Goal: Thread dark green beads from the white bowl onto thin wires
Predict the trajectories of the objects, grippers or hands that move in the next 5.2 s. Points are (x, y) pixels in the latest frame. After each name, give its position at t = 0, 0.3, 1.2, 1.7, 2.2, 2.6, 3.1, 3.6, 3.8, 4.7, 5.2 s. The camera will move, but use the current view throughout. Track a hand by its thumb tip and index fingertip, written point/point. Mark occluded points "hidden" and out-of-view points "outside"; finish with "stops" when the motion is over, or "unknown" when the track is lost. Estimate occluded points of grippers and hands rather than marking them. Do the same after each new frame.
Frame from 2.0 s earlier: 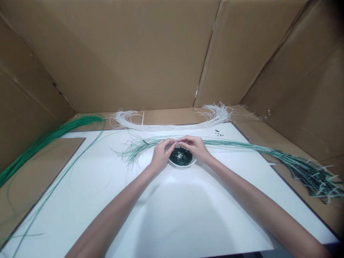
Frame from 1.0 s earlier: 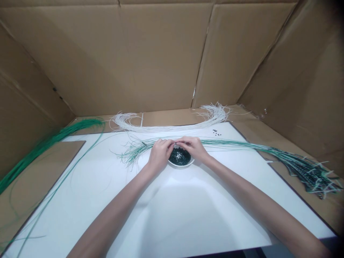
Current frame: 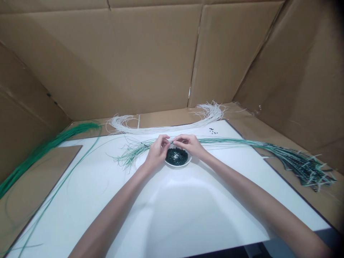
left hand: (168, 144)/(168, 139) (163, 143)/(165, 138) (169, 145)/(171, 147) (166, 148)/(167, 151) (170, 143)/(172, 144) stops
right hand: (175, 143)/(173, 142) (176, 154)/(171, 146) (177, 151)/(174, 151) (175, 144)/(172, 143) (177, 140)/(175, 138) stops

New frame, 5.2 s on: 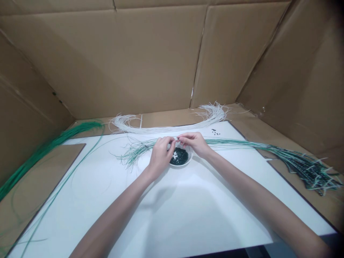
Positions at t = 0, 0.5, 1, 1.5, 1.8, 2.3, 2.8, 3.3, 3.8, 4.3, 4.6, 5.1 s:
left hand: (174, 142)/(176, 144) (174, 142)/(176, 144) (175, 143)/(176, 145) (175, 143)/(176, 145) (176, 143)/(177, 145) (176, 144)/(177, 145) (175, 142)/(176, 144) (175, 143)/(177, 144) (175, 143)/(177, 144) (176, 143)/(177, 145) (176, 144)/(176, 147) (170, 145)/(173, 135)

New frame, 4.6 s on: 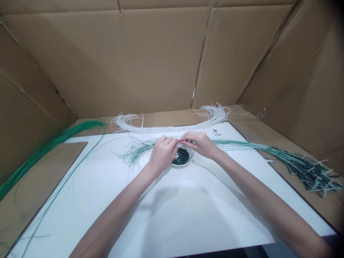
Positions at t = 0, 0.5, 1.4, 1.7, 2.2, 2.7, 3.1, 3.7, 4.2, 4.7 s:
left hand: (178, 144)/(178, 146) (172, 144)/(175, 135) (173, 140)/(175, 139) (176, 143)/(180, 141) (178, 145)/(181, 141) (213, 187)/(216, 188) (186, 151)/(186, 141) (172, 141)/(174, 141) (177, 142)/(178, 142) (177, 142)/(178, 141)
right hand: (182, 142)/(179, 144) (183, 139)/(181, 140) (185, 137)/(183, 138) (186, 140)/(184, 140) (184, 143)/(182, 142) (184, 141)/(183, 141) (182, 143)/(183, 143) (187, 133)/(188, 136) (183, 136)/(180, 134) (182, 136)/(179, 134)

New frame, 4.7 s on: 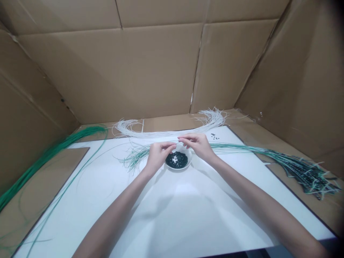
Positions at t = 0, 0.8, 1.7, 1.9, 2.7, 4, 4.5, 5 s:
left hand: (176, 147)/(177, 146) (174, 145)/(175, 147) (172, 144)/(174, 147) (173, 143)/(175, 146) (166, 145)/(171, 145) (176, 147)/(173, 152) (171, 145)/(173, 147) (168, 145)/(170, 146)
right hand: (180, 140)/(177, 139) (182, 138)/(181, 140) (177, 152)/(169, 144) (177, 151)/(170, 143) (184, 138)/(183, 140) (175, 150)/(173, 142) (181, 143)/(180, 136) (186, 138)/(187, 131)

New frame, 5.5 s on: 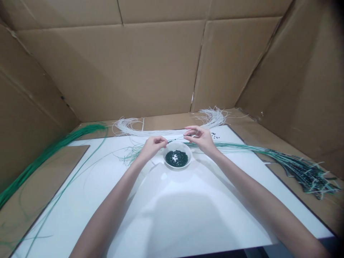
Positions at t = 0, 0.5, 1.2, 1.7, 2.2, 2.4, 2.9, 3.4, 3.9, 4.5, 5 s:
thin wire strand with dark green beads: (173, 140) (172, 140) (174, 140) (172, 138) (171, 139) (171, 139) (177, 134) (177, 136) (178, 137) (179, 134) (182, 135)
left hand: (167, 144)/(168, 145) (167, 144)/(167, 145) (170, 141)/(164, 145) (166, 137)/(165, 144) (167, 140)/(166, 142) (168, 139)/(164, 143) (159, 138)/(165, 137) (154, 144)/(159, 142) (159, 146)/(161, 148) (161, 138)/(162, 146) (158, 142)/(162, 144)
right hand: (185, 137)/(185, 130) (184, 138)/(184, 130) (184, 139)/(183, 129) (185, 137)/(186, 125) (185, 138)/(186, 125) (184, 139)/(184, 126) (187, 134)/(190, 123) (190, 133)/(192, 124) (191, 132)/(194, 124) (192, 132)/(195, 124) (194, 132)/(198, 125)

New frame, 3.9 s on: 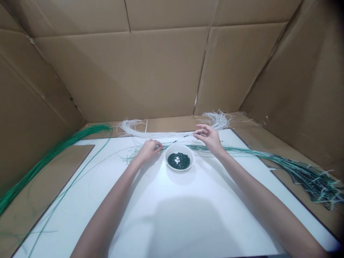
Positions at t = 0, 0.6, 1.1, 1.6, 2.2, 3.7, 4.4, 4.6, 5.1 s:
thin wire strand with dark green beads: (181, 139) (182, 137) (184, 138) (178, 135) (196, 144) (199, 142) (193, 146) stops
left hand: (162, 148)/(163, 150) (164, 140)/(165, 148) (161, 144)/(165, 146) (163, 141)/(163, 145) (157, 138)/(156, 142) (103, 125)/(101, 127) (183, 146)/(184, 146) (182, 147)/(183, 148) (176, 147)/(179, 149)
right hand: (194, 135)/(197, 126) (195, 135)/(198, 127) (197, 135)/(201, 127) (190, 136)/(198, 118) (184, 137)/(184, 140) (212, 146)/(216, 153) (202, 148)/(206, 156) (203, 148)/(206, 156) (201, 151)/(208, 159)

